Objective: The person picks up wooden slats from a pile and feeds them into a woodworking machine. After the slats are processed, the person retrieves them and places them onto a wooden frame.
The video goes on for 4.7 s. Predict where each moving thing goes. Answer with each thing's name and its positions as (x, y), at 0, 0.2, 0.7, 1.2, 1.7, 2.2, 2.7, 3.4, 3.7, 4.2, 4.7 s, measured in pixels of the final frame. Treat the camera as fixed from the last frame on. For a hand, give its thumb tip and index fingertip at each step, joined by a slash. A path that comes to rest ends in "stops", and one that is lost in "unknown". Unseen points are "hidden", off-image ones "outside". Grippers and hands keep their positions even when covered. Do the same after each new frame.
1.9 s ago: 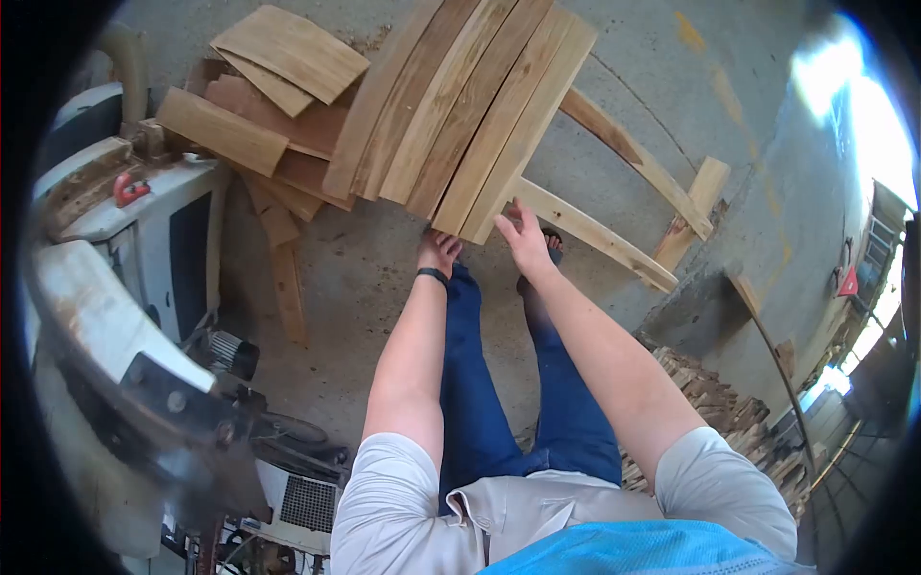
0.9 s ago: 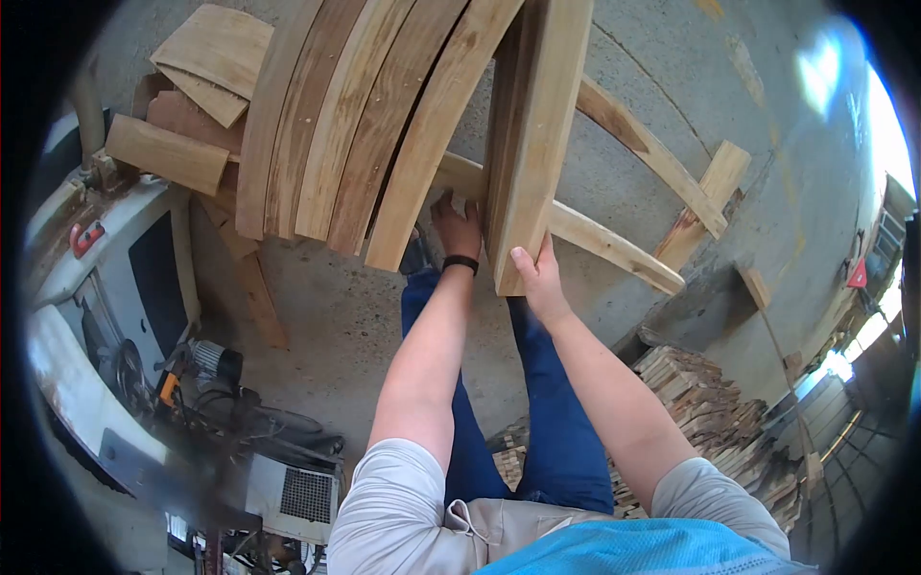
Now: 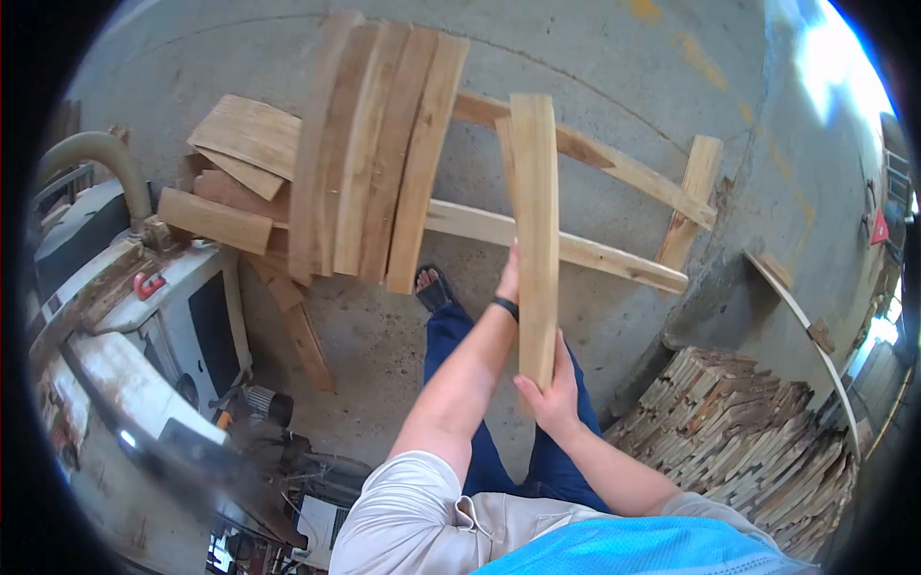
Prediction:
bundle of wooden slats: (534, 237) (537, 319) hidden outside outside outside outside outside outside (194, 566) (185, 556)
left hand: (512, 237)/(544, 248) (515, 276)/(553, 286) (330, 441)/(353, 432) (290, 555)/(285, 549) (280, 552)/(270, 536) (251, 536)/(259, 527) (307, 565)/(275, 559) (304, 548)/(263, 546) (280, 539)/(241, 537) (248, 527)/(214, 521) (230, 515)/(197, 509)
right hand: (515, 380)/(555, 329) (525, 474)/(580, 416) outside outside outside (263, 572)/(244, 541) (307, 569)/(270, 561) unknown

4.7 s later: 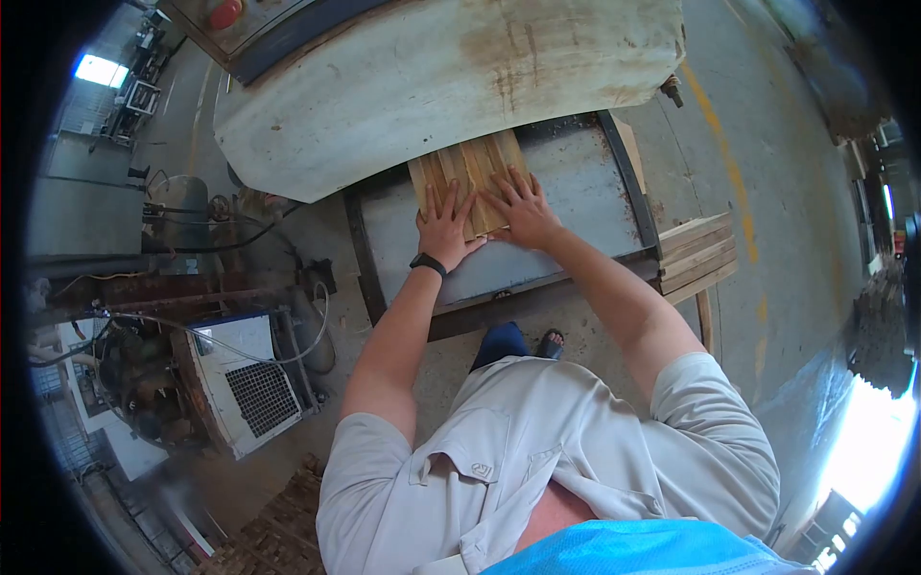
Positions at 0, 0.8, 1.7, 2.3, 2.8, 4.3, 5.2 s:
bundle of wooden slats: (469, 170) (466, 168) (519, 230) hidden hidden hidden hidden
bundle of wooden slats: (701, 282) (701, 282) (701, 282) (701, 282) (701, 282) (693, 299) (743, 315)
left hand: (484, 244)/(475, 195) (485, 227)/(474, 183) (608, 431)/(619, 417) (666, 374)/(671, 361) (671, 319)/(668, 309) (681, 288)/(673, 290) unknown
right hand: (490, 237)/(483, 191) (491, 216)/(491, 178) (533, 506)/(533, 509) (642, 432)/(643, 431) (677, 349)/(669, 352) (686, 303)/(675, 301) (711, 340)/(726, 342)

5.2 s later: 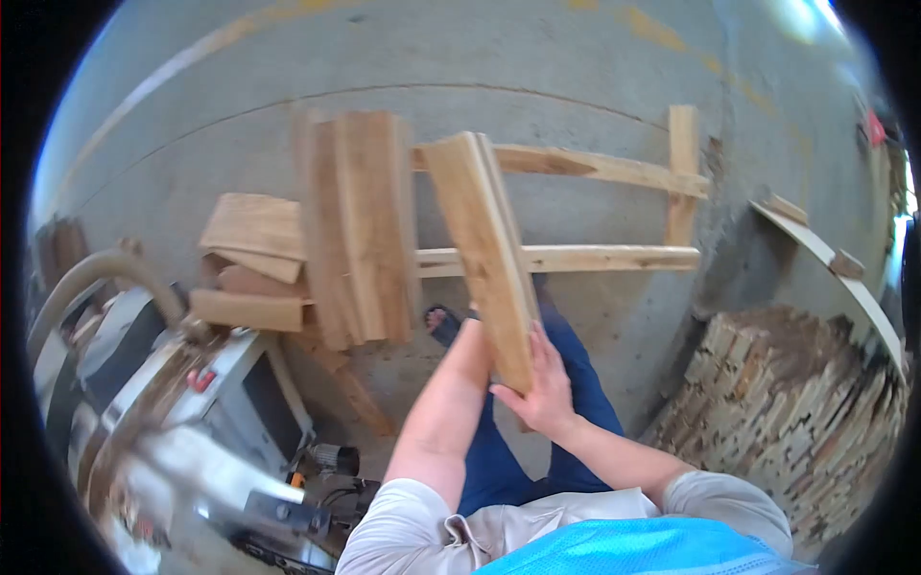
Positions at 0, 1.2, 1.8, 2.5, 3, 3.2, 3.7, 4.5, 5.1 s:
bundle of wooden slats: (486, 266) outside (336, 573) outside outside outside outside (269, 567) (270, 567)
right hand: (496, 391)/(532, 330) outside outside/(316, 574) outside/(319, 572) outside outside outside/(303, 574) (307, 567)/(277, 565) outside

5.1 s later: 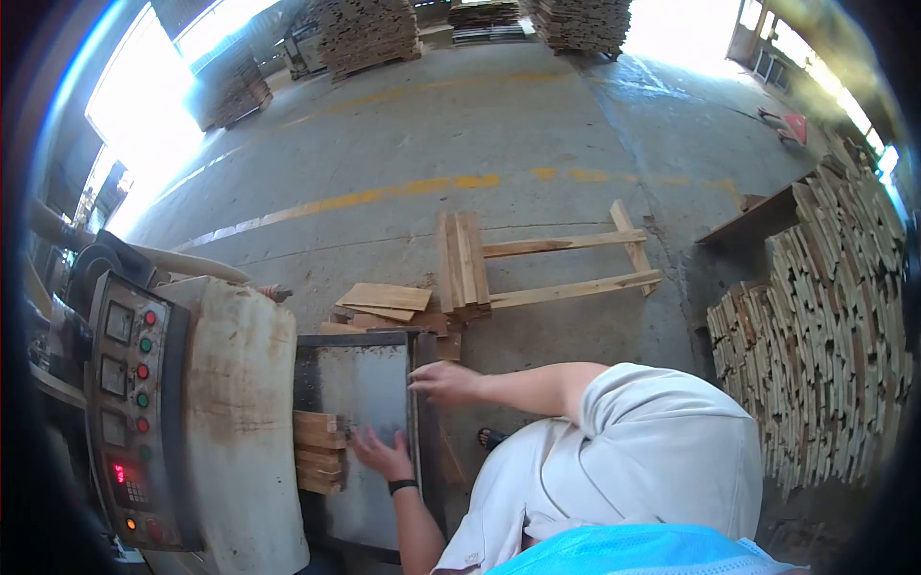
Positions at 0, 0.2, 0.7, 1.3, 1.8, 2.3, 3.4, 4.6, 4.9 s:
bundle of wooden slats: (476, 257) (476, 257) (476, 257) (476, 257) (478, 261) (478, 254) (496, 242) (407, 272) (417, 366)
left hand: (399, 433)/(364, 426) (490, 397)/(464, 383) (550, 345)/(534, 333) (484, 322)/(486, 328) (476, 326)/(481, 324) (494, 315)/(501, 306) (500, 278)/(513, 277) (413, 298)/(423, 280) (412, 389)/(415, 364)
right hand: (434, 403)/(414, 387) (582, 368)/(580, 357) (669, 400)/(674, 397) (545, 302)/(545, 300) (490, 295)/(479, 279) (495, 297)/(485, 279) (516, 288)/(514, 265) (526, 290)/(482, 259) (536, 356)/(478, 339)

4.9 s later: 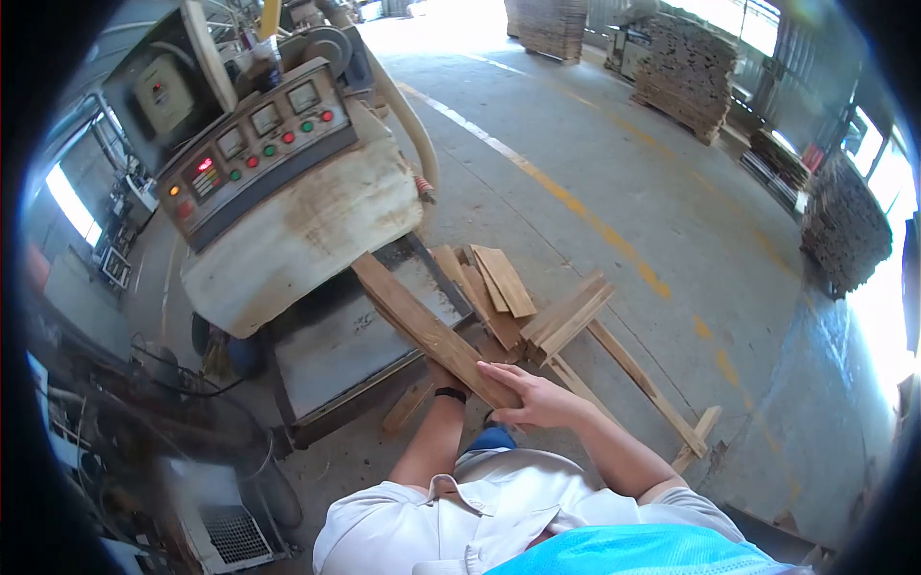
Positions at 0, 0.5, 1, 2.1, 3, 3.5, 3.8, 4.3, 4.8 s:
bundle of wooden slats: (432, 331) (360, 372) (364, 358) (359, 360) (342, 331) (339, 316) (339, 312) (338, 305) (330, 295)
thin wood splinter: hidden hidden hidden (398, 366) (360, 324) (349, 304) (347, 297) (348, 292) (352, 329)
left hand: (425, 344)/(448, 333) (335, 379)/(354, 367) (334, 364)/(327, 376) (392, 448)/(368, 408) (369, 395)/(344, 355) (349, 359)/(330, 330) (344, 348)/(326, 319) (345, 333)/(327, 313) (367, 337)/(372, 333)
right hand: (495, 419)/(483, 364) (396, 399)/(389, 362) (399, 378)/(408, 354) (416, 388)/(421, 364) (388, 357)/(379, 325) (373, 336)/(368, 306) (367, 326)/(364, 296) (372, 306)/(367, 308) (382, 348)/(372, 325)

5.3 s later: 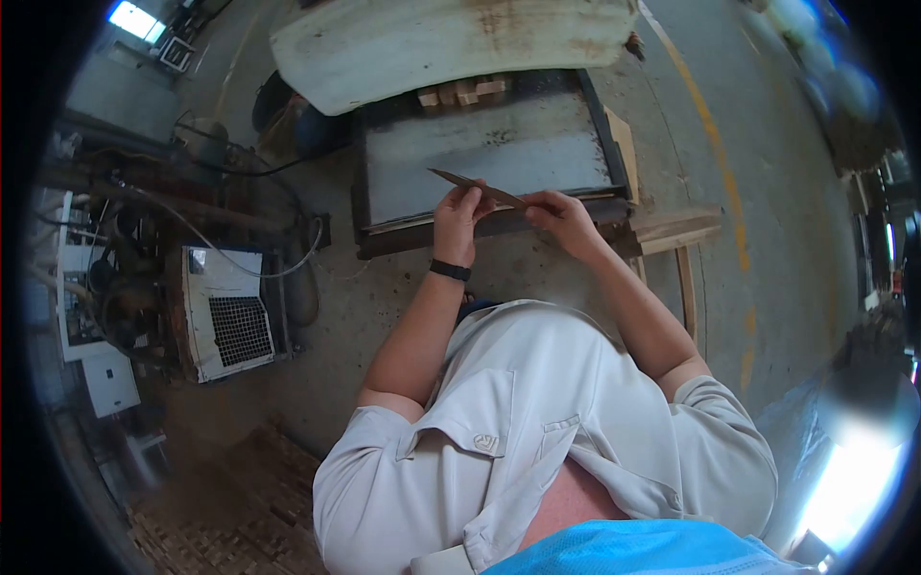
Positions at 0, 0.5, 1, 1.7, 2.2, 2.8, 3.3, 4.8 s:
bundle of wooden slats: (681, 239) (681, 239) (681, 239) (681, 239) (681, 239) (681, 239) (681, 239) (683, 262)
thin wood splinter: (482, 188) (364, 245) (182, 130) hidden hidden hidden hidden hidden
left hand: (474, 189)/(479, 183) (353, 252)/(361, 248) (330, 285)/(334, 282) (422, 265)/(427, 261) (567, 362)/(571, 359) (621, 298)/(619, 300) (614, 253)/(612, 262) (658, 255)/(658, 269)
right hand: (529, 215)/(524, 196) (415, 259)/(416, 256) (245, 181)/(250, 146) (521, 317)/(531, 305) (548, 473)/(550, 475) (617, 390)/(621, 387) (649, 273)/(663, 268) (648, 282)/(670, 277)

